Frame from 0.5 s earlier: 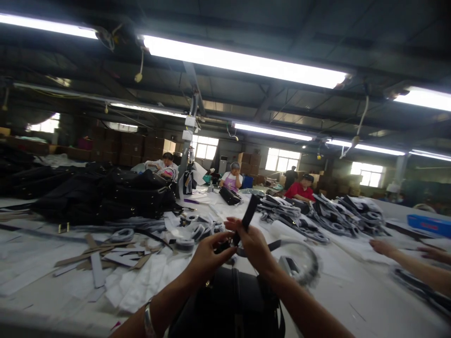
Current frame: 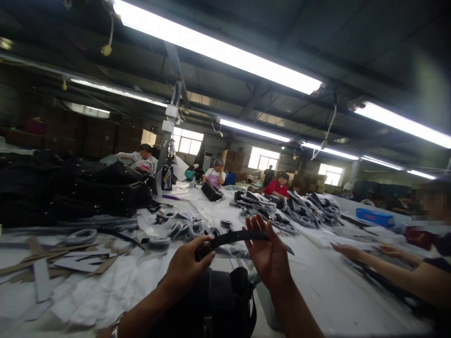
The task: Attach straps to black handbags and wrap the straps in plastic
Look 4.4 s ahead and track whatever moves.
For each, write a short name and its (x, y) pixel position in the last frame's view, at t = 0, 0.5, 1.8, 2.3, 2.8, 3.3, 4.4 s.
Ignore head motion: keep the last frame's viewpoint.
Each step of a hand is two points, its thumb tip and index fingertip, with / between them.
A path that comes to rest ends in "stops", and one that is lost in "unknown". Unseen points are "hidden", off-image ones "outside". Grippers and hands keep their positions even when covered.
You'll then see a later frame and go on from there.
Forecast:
black handbag: (211, 305) (213, 301) (204, 312) (199, 314) (200, 313) (203, 302) (197, 308)
black strap with plastic sleeve: (236, 237) (246, 254) (242, 245) (241, 237) (241, 251) (228, 248) (196, 259)
left hand: (214, 252)/(214, 239) (213, 254)/(212, 241) (217, 256)/(219, 245) (212, 262)/(217, 241) (214, 258)/(213, 244) (202, 261)/(205, 246) (201, 261)/(205, 248)
right hand: (270, 218)/(260, 215) (232, 251)/(227, 242) (219, 243)/(213, 242) (221, 237)/(214, 243) (213, 247)/(208, 246) (210, 242)/(204, 241) (196, 282)/(183, 243)

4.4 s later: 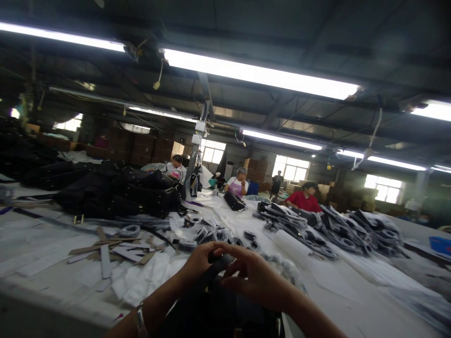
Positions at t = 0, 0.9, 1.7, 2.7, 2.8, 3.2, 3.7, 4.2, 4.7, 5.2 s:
black handbag: (225, 312) (222, 327) (226, 317) (226, 311) (226, 313) (225, 315) (227, 315) stops
black strap with plastic sleeve: (225, 263) (227, 258) (243, 236) (242, 258) (242, 258) (231, 258) (221, 257) (210, 248) (210, 236) (222, 239)
left hand: (229, 266)/(232, 254) (227, 269)/(232, 252) (230, 266)/(233, 252) (227, 263)/(225, 250) (227, 263)/(224, 251) (224, 262)/(226, 252) (197, 253)/(193, 260) (139, 254)/(133, 253) (224, 259)/(224, 249) (208, 274)/(210, 263)
right hand: (227, 284)/(216, 245) (218, 289)/(205, 276) (262, 196)/(253, 191) (251, 247)/(257, 260) (248, 246)/(254, 259) (226, 267)/(223, 251) (227, 269)/(227, 255) (225, 260)/(223, 253) (218, 247)/(217, 239) (230, 253)/(229, 247)

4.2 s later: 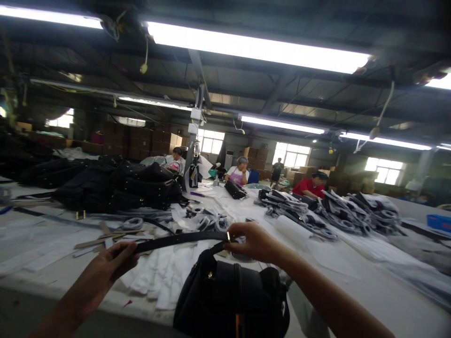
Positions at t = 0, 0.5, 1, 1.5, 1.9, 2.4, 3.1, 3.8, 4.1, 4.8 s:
black handbag: (233, 300) (233, 304) (232, 302) (227, 304) (229, 305) (229, 305) (234, 288) (214, 293) (209, 293) (224, 262)
black strap with plastic sleeve: (211, 237) (211, 226) (223, 227) (242, 214) (222, 253) (224, 257) (218, 265) (203, 268) (203, 265) (222, 226)
left hand: (139, 246)/(134, 245) (226, 247)/(226, 237) (211, 262)/(212, 251) (210, 262)/(212, 251) (210, 265)/(208, 253) (211, 264)/(211, 250) (215, 276)/(218, 262) (198, 273)/(200, 254) (200, 261)/(199, 255) (173, 250)/(176, 244)
right hand: (227, 248)/(225, 241) (219, 236)/(218, 228) (232, 241)/(231, 236) (272, 174)/(264, 171) (227, 240)/(237, 254) (233, 244)/(242, 257) (224, 257)/(230, 267) (205, 287)/(210, 272) (209, 272)/(214, 267) (223, 238)/(210, 222)

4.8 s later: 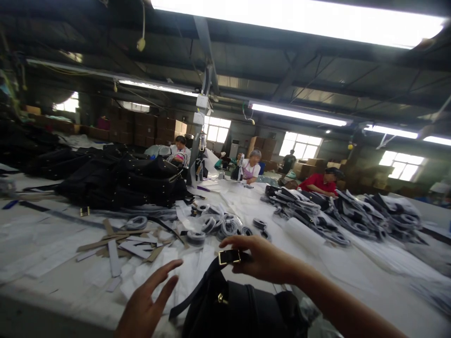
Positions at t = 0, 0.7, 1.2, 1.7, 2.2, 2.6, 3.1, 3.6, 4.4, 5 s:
black handbag: (240, 313) (262, 308) (262, 313) (264, 315) (244, 307) (268, 303) (267, 299) (274, 300) (285, 296) (289, 298)
black strap with plastic sleeve: (236, 256) (256, 264) (249, 274) (247, 275) (248, 271) (267, 244) (273, 246) (278, 257) (273, 245) (279, 244)
left hand: (177, 278)/(181, 265) (233, 256)/(236, 250) (234, 264)/(235, 272) (237, 270)/(235, 264) (224, 265)/(223, 256) (253, 261)/(243, 260) (258, 267)/(247, 263) (262, 273)/(251, 269) (262, 233)/(263, 242) (277, 266)/(275, 264)
right hand: (236, 274)/(221, 250) (268, 286)/(260, 269) (262, 286)/(248, 267) (252, 278)/(236, 250) (252, 274)/(252, 299) (285, 225)/(264, 226) (278, 246)/(261, 248) (284, 257)/(264, 257) (252, 273)/(232, 272) (257, 271)/(237, 281)

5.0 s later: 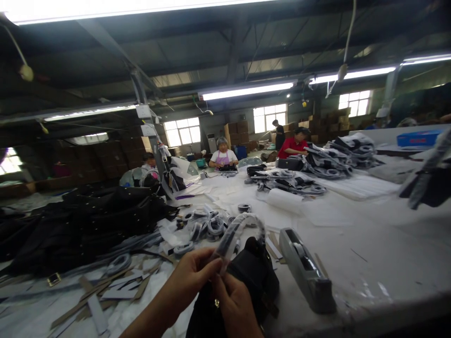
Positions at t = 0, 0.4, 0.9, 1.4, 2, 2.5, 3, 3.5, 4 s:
black handbag: (247, 282) (244, 286) (236, 292) (230, 301) (223, 304) (221, 305) (222, 303) (217, 307) (216, 308)
black strap with plastic sleeve: (233, 232) (226, 237) (224, 240) (224, 242) (224, 250) (224, 254) (227, 254) (225, 255) (225, 260)
left hand: (226, 258)/(231, 254) (217, 274)/(219, 257) (209, 261)/(217, 250) (209, 285)/(214, 269) outside (189, 327)/(194, 323) (194, 318)/(197, 319) (191, 319)/(194, 315) (193, 324)/(195, 316)
right hand: (212, 271)/(202, 286) (200, 292)/(195, 284) (200, 314)/(204, 276) (208, 283)/(206, 267) (206, 293)/(207, 289) (198, 330)/(191, 321) (198, 324)/(196, 317) (199, 320)/(202, 316) (201, 321)/(206, 316)

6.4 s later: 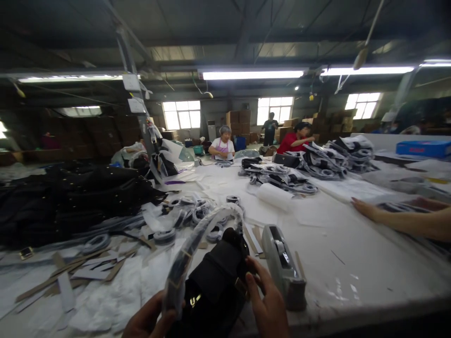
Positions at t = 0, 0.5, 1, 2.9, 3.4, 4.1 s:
black handbag: (215, 286) (215, 298) (211, 297) hidden hidden (209, 315)
black strap with plastic sleeve: hidden (221, 265) (215, 250) hidden hidden (209, 259)
small translucent plastic sleeve: hidden hidden hidden (135, 273) outside outside

